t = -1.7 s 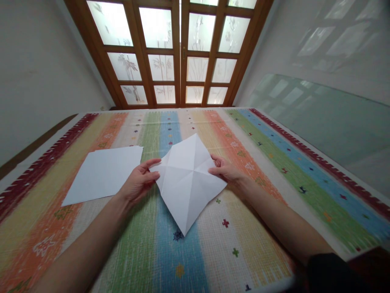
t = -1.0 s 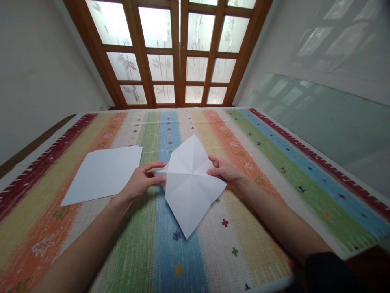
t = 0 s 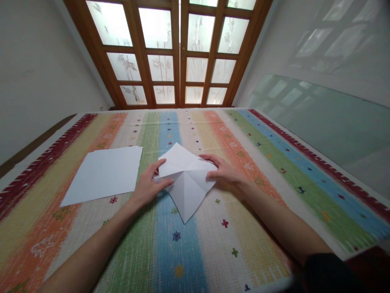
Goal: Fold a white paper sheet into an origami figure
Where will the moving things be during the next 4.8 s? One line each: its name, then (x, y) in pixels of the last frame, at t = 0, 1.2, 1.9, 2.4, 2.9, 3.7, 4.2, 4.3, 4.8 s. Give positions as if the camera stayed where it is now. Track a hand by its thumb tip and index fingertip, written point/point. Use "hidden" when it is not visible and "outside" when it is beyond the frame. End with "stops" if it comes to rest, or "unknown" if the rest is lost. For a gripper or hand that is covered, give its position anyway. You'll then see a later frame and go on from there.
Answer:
left hand: (172, 180)/(167, 162) (167, 175)/(168, 175) (172, 178)/(173, 180) (165, 172)/(166, 172) (162, 171)/(164, 169) (179, 195)/(177, 174) (179, 198)/(177, 175) (175, 194)/(170, 171) (170, 186)/(159, 164)
right hand: (205, 176)/(199, 158) (200, 169)/(196, 169) (194, 177)/(191, 178) (200, 168)/(199, 171) (202, 166)/(201, 164) (197, 176)/(194, 171) (196, 178)/(192, 176) (198, 177)/(194, 174) (205, 174)/(198, 162)

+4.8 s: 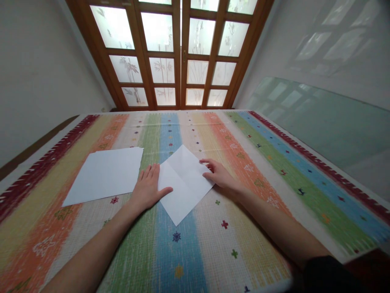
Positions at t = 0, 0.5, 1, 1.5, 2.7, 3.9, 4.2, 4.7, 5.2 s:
creased white paper sheet: (183, 181) (178, 169) (180, 170) (182, 169) (181, 173) (182, 164) (180, 164) (181, 166) (177, 162)
left hand: (170, 187)/(160, 165) (153, 166)/(155, 159) (160, 170)/(159, 166) (152, 165)/(151, 162) (151, 168)/(146, 160) (167, 176)/(157, 161) (168, 179)/(160, 160) (168, 178)/(159, 161) (166, 175)/(155, 163)
right hand: (205, 175)/(199, 163) (205, 166)/(203, 155) (205, 166)/(205, 155) (206, 166)/(205, 156) (205, 173)/(203, 155) (203, 168)/(205, 155) (202, 169)/(203, 156) (201, 170)/(201, 158) (197, 172)/(200, 160)

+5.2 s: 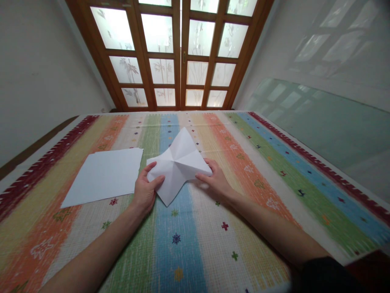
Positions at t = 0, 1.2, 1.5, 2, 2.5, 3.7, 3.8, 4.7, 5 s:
creased white paper sheet: (177, 164) (182, 189) (185, 177) (184, 172) (177, 173) (181, 170) (181, 171) (178, 168) (178, 168)
left hand: (165, 176)/(155, 164) (166, 177)/(162, 163) (160, 170)/(162, 163) (168, 177)/(166, 174) (170, 179)/(171, 173) (153, 166)/(151, 164) (153, 167)/(153, 163) (163, 174)/(160, 164) (166, 175)/(162, 165)
right hand: (197, 174)/(200, 161) (204, 170)/(204, 170) (209, 160)/(210, 160) (206, 162)/(206, 164) (196, 177)/(195, 176) (207, 164)/(207, 162) (206, 164)/(207, 163) (205, 167)/(204, 167) (207, 164)/(203, 157)

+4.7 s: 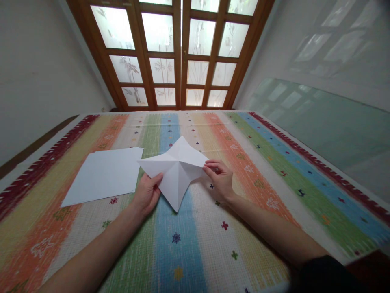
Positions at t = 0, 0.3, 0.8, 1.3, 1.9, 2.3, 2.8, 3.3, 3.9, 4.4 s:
creased white paper sheet: (179, 167) (178, 167) (182, 172) (183, 169) (182, 174) (182, 171) (185, 178) (184, 179) (185, 187) (187, 190)
left hand: (163, 173)/(160, 163) (167, 174)/(163, 164) (164, 173)/(154, 166) (167, 176)/(160, 170) (170, 178)/(164, 174) (167, 176)/(158, 171) (170, 180)/(163, 173) (169, 180)/(162, 173) (172, 183)/(167, 174) (172, 178)/(166, 174)
right hand: (205, 167)/(205, 167) (207, 163)/(203, 156) (204, 168)/(207, 153) (202, 167)/(203, 165) (197, 174)/(197, 171) (204, 167)/(203, 163) (209, 162)/(209, 154) (208, 162)/(208, 159) (199, 186)/(197, 172) (196, 180)/(199, 170)

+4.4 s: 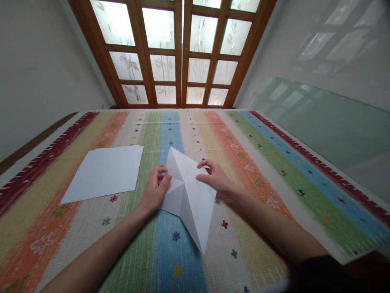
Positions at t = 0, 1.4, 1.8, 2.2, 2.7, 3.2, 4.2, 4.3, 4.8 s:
creased white paper sheet: (187, 189) (185, 181) (183, 184) (185, 181) (184, 177) (183, 175) (186, 178) stops
left hand: (172, 177)/(167, 172) (178, 185)/(180, 183) (177, 185)/(181, 185) (174, 181)/(177, 180) (168, 178)/(170, 176) (167, 176)/(168, 169) (182, 196)/(181, 180) (181, 196)/(180, 179) (179, 193)/(172, 171)
right hand: (196, 178)/(200, 168) (191, 182)/(190, 181) (190, 185)/(189, 185) (197, 172)/(194, 175) (204, 167)/(200, 170) (205, 162)/(205, 160) (212, 166)/(209, 160) (212, 166)/(209, 159) (206, 164)/(204, 163)

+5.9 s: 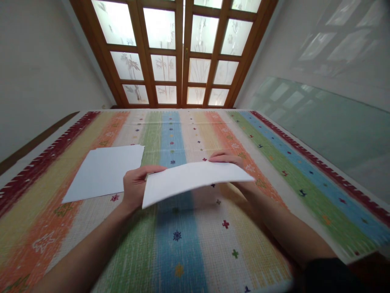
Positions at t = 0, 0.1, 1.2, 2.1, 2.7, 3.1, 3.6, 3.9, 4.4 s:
creased white paper sheet: (194, 176) (191, 184) (183, 168) (187, 161) (186, 176) (187, 180) (190, 196) (192, 196) (197, 199)
left hand: (166, 174)/(165, 171) (162, 177)/(163, 175) (166, 180)/(167, 181) (161, 169)/(158, 165) (167, 175)/(160, 164) (166, 170)/(163, 180) (185, 205)/(191, 187) (187, 216)/(194, 193) (176, 208)/(194, 196)
right hand: (211, 166)/(210, 163) (214, 165)/(212, 161) (201, 177)/(207, 180) (212, 160)/(211, 155) (211, 166)/(208, 165) (206, 169)/(205, 155) (204, 174)/(197, 162) (206, 174)/(202, 165) (206, 169)/(196, 168)

